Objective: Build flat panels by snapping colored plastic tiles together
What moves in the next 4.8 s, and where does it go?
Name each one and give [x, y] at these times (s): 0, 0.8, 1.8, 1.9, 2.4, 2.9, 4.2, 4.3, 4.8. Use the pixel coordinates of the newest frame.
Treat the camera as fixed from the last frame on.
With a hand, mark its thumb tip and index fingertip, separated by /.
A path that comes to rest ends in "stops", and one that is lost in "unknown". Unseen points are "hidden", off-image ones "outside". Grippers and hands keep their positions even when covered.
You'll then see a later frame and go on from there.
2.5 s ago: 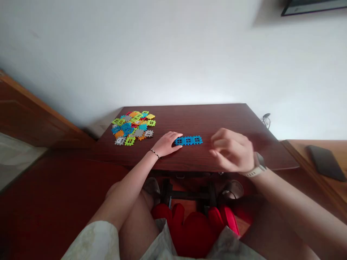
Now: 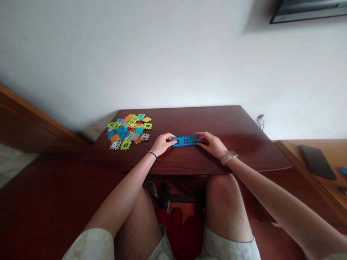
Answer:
blue plastic tile: [122, 131] [122, 131] [122, 131] [122, 131] [122, 130] [135, 130] [169, 142] [171, 144] [174, 145]
left hand: [176, 142]/[176, 139] [176, 142]/[177, 138] [127, 134]/[120, 132] [128, 135]/[120, 132] [128, 136]/[121, 131] [136, 134]/[134, 125] [169, 145]/[171, 138] [170, 146]/[172, 140] [172, 149]/[174, 144]

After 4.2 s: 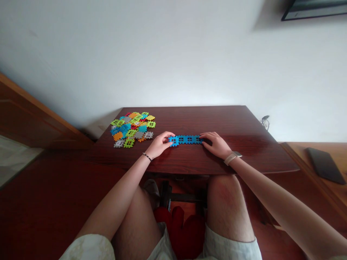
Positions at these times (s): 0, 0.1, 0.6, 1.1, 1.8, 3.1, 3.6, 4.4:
blue plastic tile: [173, 141] [175, 142] [178, 144] [181, 146] stops
left hand: [172, 143]/[174, 137] [173, 144]/[176, 139] [176, 147]/[177, 143] [178, 150]/[181, 145] [178, 151]/[182, 147] [179, 153]/[181, 144] stops

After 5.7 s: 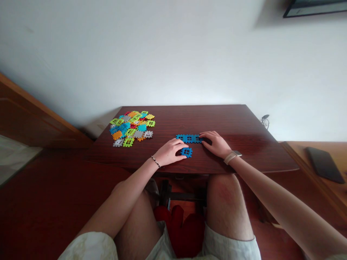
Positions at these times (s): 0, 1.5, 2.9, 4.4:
blue plastic tile: [187, 152] [189, 147] stops
left hand: [186, 157]/[189, 149] [188, 154]/[189, 141] stops

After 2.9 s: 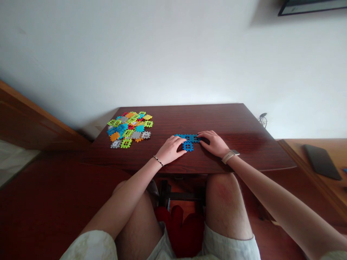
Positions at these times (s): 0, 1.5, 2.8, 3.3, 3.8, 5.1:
left hand: [186, 151]/[187, 143] [186, 150]/[188, 143] [186, 150]/[191, 138] [184, 145]/[185, 134] [183, 146]/[183, 134] [124, 131]/[119, 126]

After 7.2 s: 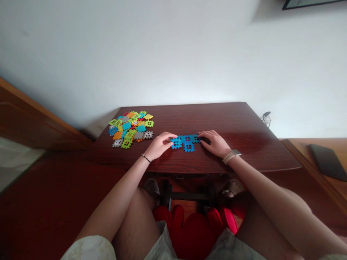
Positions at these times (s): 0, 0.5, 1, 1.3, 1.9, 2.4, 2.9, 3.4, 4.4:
left hand: [172, 143]/[177, 139] [177, 150]/[180, 143] [178, 150]/[182, 145] [178, 150]/[183, 146] [179, 152]/[183, 146] stops

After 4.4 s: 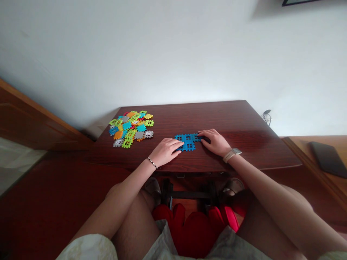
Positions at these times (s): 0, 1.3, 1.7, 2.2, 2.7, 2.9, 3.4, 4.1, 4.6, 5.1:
left hand: [180, 151]/[185, 146] [179, 153]/[186, 149] [179, 154]/[186, 150] [179, 152]/[184, 149] [177, 151]/[182, 148] [175, 151]/[179, 149] [154, 133]/[156, 130] [121, 133]/[116, 131] [122, 133]/[117, 131] [113, 131]/[114, 129]

